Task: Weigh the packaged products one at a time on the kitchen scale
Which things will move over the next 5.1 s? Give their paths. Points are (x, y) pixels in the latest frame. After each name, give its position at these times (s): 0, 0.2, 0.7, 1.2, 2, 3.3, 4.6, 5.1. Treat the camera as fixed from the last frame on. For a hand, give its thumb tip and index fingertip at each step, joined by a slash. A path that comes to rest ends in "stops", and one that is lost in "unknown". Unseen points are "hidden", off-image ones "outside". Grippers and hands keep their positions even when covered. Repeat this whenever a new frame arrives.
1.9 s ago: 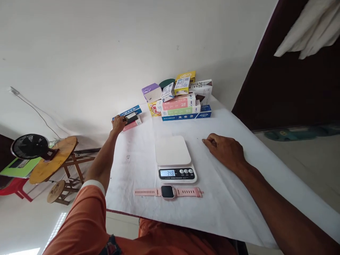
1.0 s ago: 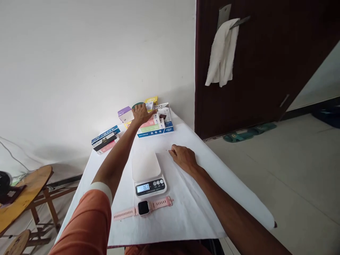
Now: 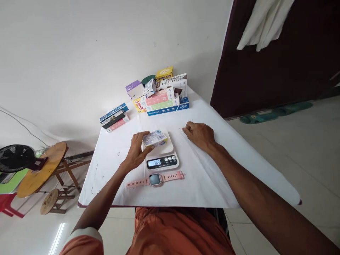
small white and yellow carton: (155, 140) (154, 140) (156, 141) (102, 111) hidden (104, 116) stops
small white and navy carton: (150, 87) (150, 87) (150, 87) (150, 87) (150, 87) (156, 139) (115, 105) (113, 108)
left hand: (151, 145)/(151, 133) (152, 148)/(150, 133) (156, 148)/(154, 136) (108, 112)/(100, 111) (118, 105)/(106, 102) (157, 144)/(152, 132) (120, 113)/(114, 102) (118, 116)/(114, 106)

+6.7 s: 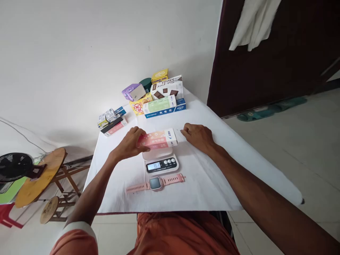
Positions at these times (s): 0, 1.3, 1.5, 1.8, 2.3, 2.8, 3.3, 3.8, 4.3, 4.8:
pink toothpaste box: (158, 140) (114, 133) stops
light green toothpaste box: (159, 105) (159, 105) (159, 105) (159, 105) (164, 103) (164, 130) (162, 143) (128, 133) (115, 126) (113, 128)
left hand: (149, 147)/(146, 137) (114, 137)/(114, 132) (115, 137)/(115, 131) (138, 119)/(137, 112) (161, 110)/(160, 101) (160, 139)/(158, 127) (159, 153)/(155, 135) (122, 143)/(121, 133) (110, 135)/(110, 127) (153, 115)/(152, 105)

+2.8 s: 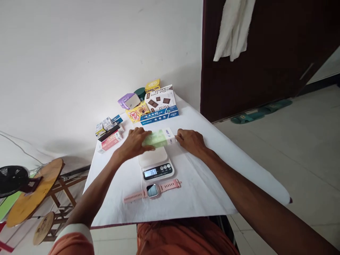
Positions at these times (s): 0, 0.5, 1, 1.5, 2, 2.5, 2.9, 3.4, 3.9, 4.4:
light green toothpaste box: (157, 137) (157, 150) (125, 142) (112, 135) (110, 138) stops
blue toothpaste box: (159, 115) (159, 115) (159, 115) (159, 115) (159, 115) (162, 117) (149, 127) (151, 151) (131, 145) (106, 134)
left hand: (154, 146)/(153, 134) (154, 160)/(150, 142) (119, 152)/(118, 142) (107, 144)/(107, 137) (148, 123)/(147, 114) (155, 124)/(154, 116) (140, 137)/(138, 129) (143, 164)/(142, 147) (124, 153)/(123, 142) (104, 139)/(102, 132)

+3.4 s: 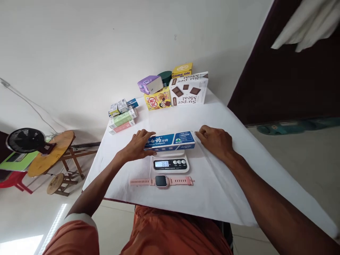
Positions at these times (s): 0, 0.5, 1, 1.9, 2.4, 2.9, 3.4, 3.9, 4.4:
blue toothpaste box: (169, 141) (147, 130) (120, 114) stops
purple and white box: (150, 84) (150, 84) (150, 84) (152, 84) (146, 90) (165, 135) (167, 135) (168, 134) (116, 100)
left hand: (156, 152)/(158, 135) (138, 137)/(138, 126) (117, 119)/(116, 111) (158, 85)/(143, 74) (152, 97)/(141, 79) (168, 153)/(161, 118) (190, 135)/(166, 113) (176, 143)/(160, 116) (122, 101)/(111, 94)

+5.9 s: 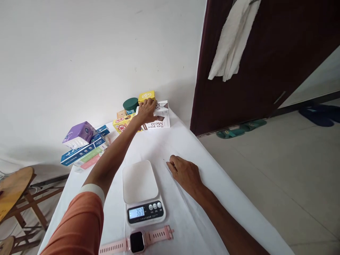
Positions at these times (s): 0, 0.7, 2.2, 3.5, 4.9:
white Super Meal box: (155, 116) (136, 150) (81, 173) (75, 164) (75, 164)
yellow cookie box: (123, 125) (123, 125) (123, 125) (128, 125) (134, 187)
left hand: (158, 120)/(157, 105) (138, 156)/(135, 127) (81, 175)/(80, 157) (126, 132)/(123, 118) (126, 193)/(124, 176)

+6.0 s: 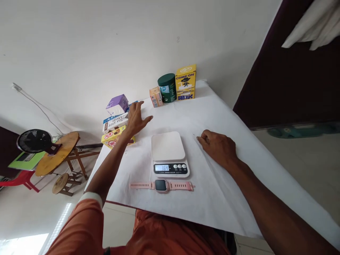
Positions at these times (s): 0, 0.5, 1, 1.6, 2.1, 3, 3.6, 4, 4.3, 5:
orange packet: (156, 97) (156, 94) (156, 97) (156, 109) (163, 139) (164, 140) (141, 117) (143, 121) (147, 123) (147, 123)
left hand: (150, 117)/(144, 102) (162, 98)/(153, 90) (159, 97)/(152, 91) (156, 110)/(150, 105) (166, 143)/(160, 129) (167, 145)/(161, 129) (143, 115)/(136, 108) (145, 118)/(139, 116) (153, 112)/(145, 106) unknown

